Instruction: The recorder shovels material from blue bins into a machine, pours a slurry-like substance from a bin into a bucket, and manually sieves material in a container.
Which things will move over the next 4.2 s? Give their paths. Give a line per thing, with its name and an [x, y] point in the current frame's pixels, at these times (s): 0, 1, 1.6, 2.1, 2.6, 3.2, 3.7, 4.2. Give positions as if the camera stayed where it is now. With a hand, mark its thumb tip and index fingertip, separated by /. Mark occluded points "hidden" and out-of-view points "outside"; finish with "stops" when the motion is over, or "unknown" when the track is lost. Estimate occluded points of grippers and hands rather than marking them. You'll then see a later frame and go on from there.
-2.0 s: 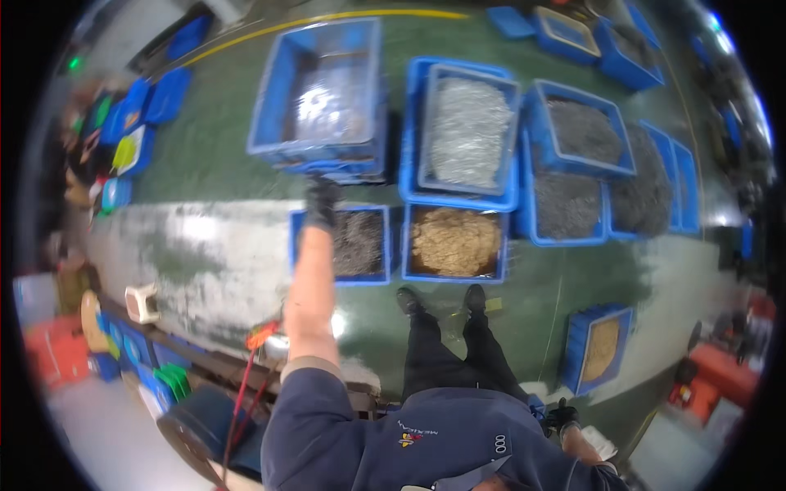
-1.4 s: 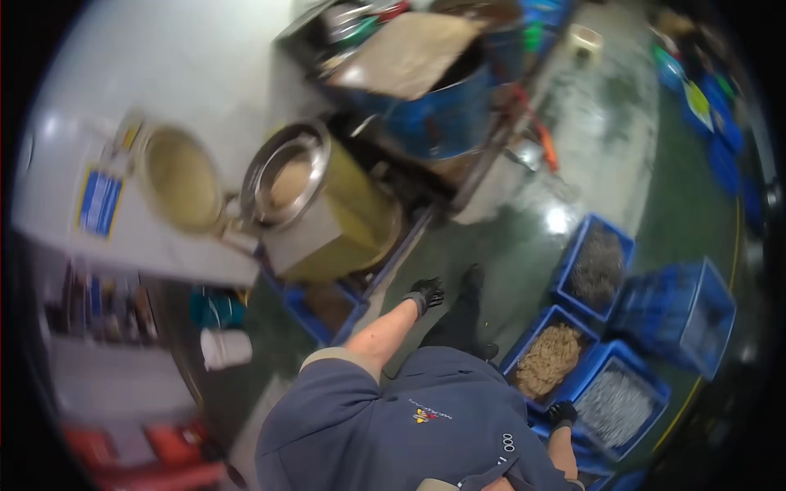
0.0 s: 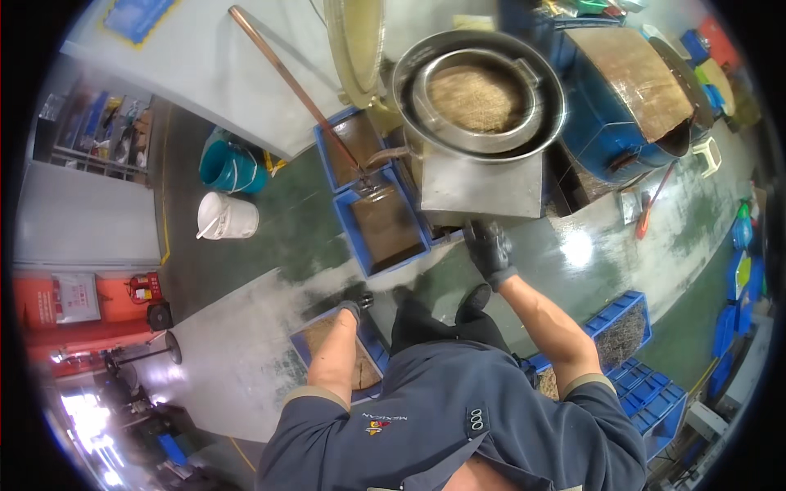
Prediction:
long wooden-handled shovel: [314, 113] [304, 104] [290, 123] [330, 313] outside outside [576, 464] [543, 433]
left hand: [362, 279]/[367, 285] [328, 106]/[326, 110] [339, 151]/[338, 153] [328, 251]/[330, 248] [456, 383]/[470, 380] outside [482, 402]/[490, 391] [413, 398]/[411, 379]
right hand: [466, 230]/[469, 226] [496, 156]/[503, 154] [498, 153]/[505, 150] [433, 315]/[424, 317] [498, 357]/[483, 345] [528, 385]/[526, 387] [527, 371]/[526, 370] [503, 370]/[502, 368]

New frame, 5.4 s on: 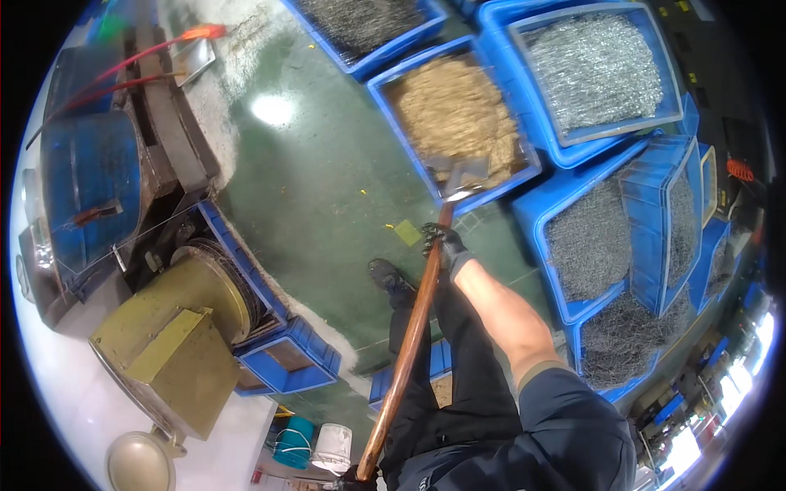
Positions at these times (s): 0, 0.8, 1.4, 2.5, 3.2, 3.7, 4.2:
long wooden-handled shovel: [424, 301] [428, 311] [421, 329] outside outside [234, 485] [240, 490]
left hand: [358, 469]/[345, 479] [379, 460]/[373, 452] [372, 454]/[371, 448] outside outside outside outside
right hand: [428, 233]/[424, 236] [424, 260]/[421, 260] [429, 259]/[432, 259] [230, 453]/[237, 461] [186, 485]/[188, 484] [179, 432]/[186, 435] [190, 440]/[193, 443]

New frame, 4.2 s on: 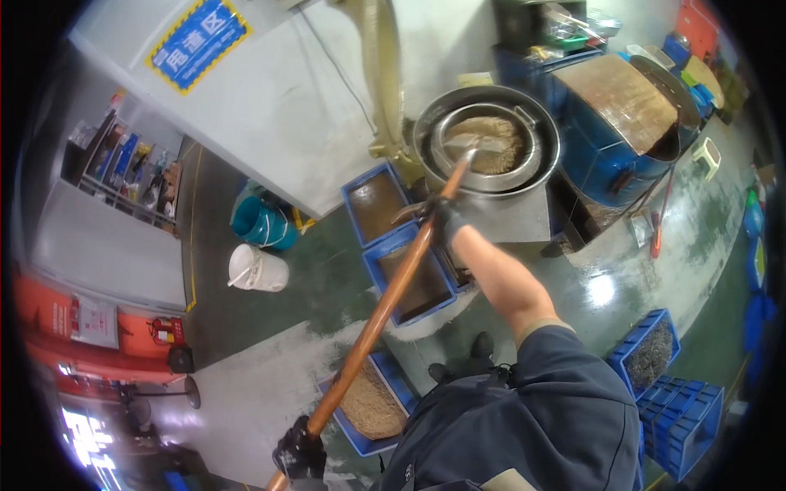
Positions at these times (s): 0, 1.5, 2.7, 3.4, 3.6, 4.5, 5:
long wooden-handled shovel: [407, 273] [362, 268] [384, 262] [398, 292] [438, 335] [554, 426] [533, 415]
left hand: [313, 434]/[311, 424] [200, 461]/[195, 457] [235, 439]/[228, 431] [324, 441]/[325, 432] [324, 425]/[323, 421] [533, 448]/[554, 432] [460, 431]/[462, 425]
right hand: [432, 199]/[430, 202] [396, 202]/[394, 208] [410, 191]/[407, 202] [418, 241]/[411, 243] [474, 305]/[463, 301] [560, 406]/[554, 403] [557, 407]/[555, 405]

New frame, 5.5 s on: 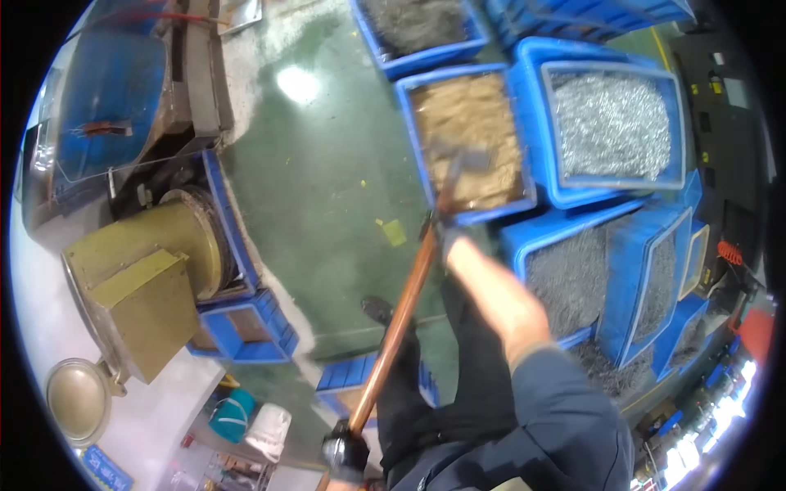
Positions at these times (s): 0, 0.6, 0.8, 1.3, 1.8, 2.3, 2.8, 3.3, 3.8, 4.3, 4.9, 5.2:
long wooden-handled shovel: [415, 282] [440, 283] [435, 292] [432, 315] [386, 423] [251, 472] [165, 460] [179, 411] [251, 409] [327, 435] [408, 356] [429, 348]
left hand: [360, 433]/[356, 426] [372, 424]/[371, 418] [368, 430]/[366, 424] [363, 436]/[361, 433] outside outside outside [323, 485]/[318, 483] [338, 475]/[338, 471] outside outside [362, 476]/[354, 471]
right hand: [451, 196]/[447, 203] [447, 228]/[445, 229] [437, 247]/[436, 248] [437, 262]/[438, 262] [394, 335]/[392, 342] [195, 403]/[198, 407] [125, 417]/[128, 417] [142, 389]/[147, 393] [192, 406]/[199, 403] [395, 303]/[390, 302] [455, 227]/[433, 234] [449, 267]/[437, 274]

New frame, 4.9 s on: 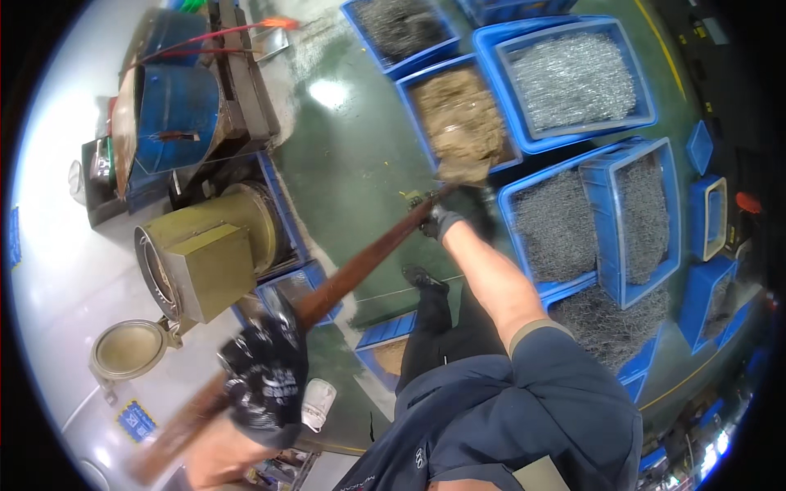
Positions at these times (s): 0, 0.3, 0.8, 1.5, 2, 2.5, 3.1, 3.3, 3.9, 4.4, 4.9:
long wooden-handled shovel: [381, 249] [416, 274] [431, 265] [444, 258] [440, 264] [439, 271] [408, 317] [378, 336] [248, 385] [187, 382] [216, 343]
left hand: [272, 336]/[267, 301] [361, 382]/[356, 380] [390, 376]/[387, 368] [395, 383]/[389, 372] [406, 371]/[403, 367] [407, 376]/[403, 371] [375, 435]/[370, 429] [367, 451]/[363, 447] [338, 483]/[335, 481] [288, 468]/[285, 468] [310, 410]/[306, 408]
right hand: [430, 187]/[415, 195] [432, 219]/[424, 226] [444, 212]/[441, 220] [441, 224]/[439, 224] [438, 227]/[437, 228] [437, 227]/[437, 227] [412, 253]/[411, 254] [379, 259]/[378, 262] [219, 326]/[220, 328] [165, 353]/[168, 353] [188, 319]/[193, 325]

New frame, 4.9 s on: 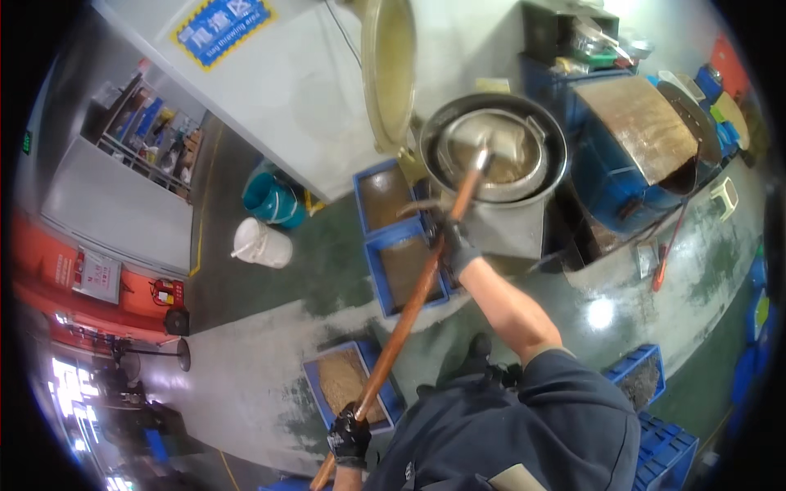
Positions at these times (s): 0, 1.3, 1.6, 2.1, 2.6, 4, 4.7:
long wooden-handled shovel: [425, 280] [404, 260] [404, 265] [388, 277] [433, 365] [565, 481] [472, 443]
left hand: [363, 417]/[360, 407] [307, 415]/[305, 403] [318, 411]/[312, 401] [287, 433]/[281, 423] [309, 409]/[311, 402] outside [445, 457]/[451, 450]
right hand: [444, 211]/[436, 220] [427, 196]/[418, 207] [433, 193]/[421, 203] [407, 220]/[405, 228] [466, 357]/[455, 352] [543, 461]/[545, 455] [499, 429]/[496, 427]

